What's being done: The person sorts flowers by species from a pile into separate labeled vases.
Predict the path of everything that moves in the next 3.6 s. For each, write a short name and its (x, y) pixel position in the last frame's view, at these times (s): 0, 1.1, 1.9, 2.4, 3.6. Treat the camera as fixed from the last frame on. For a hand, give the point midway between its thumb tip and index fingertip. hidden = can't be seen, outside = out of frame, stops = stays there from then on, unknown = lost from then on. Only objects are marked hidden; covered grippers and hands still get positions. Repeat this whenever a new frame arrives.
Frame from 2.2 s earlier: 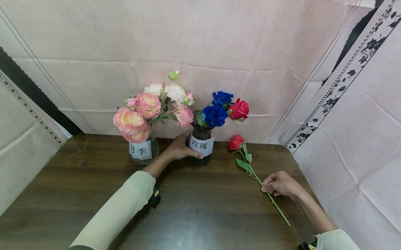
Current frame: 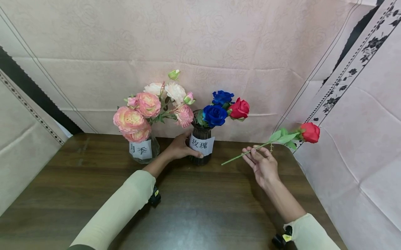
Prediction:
red rose with long leafy stem: (278, 141) (282, 112) (270, 102) (282, 92) (247, 100)
right hand: (251, 147) (252, 113) (231, 113) (240, 106) (217, 125)

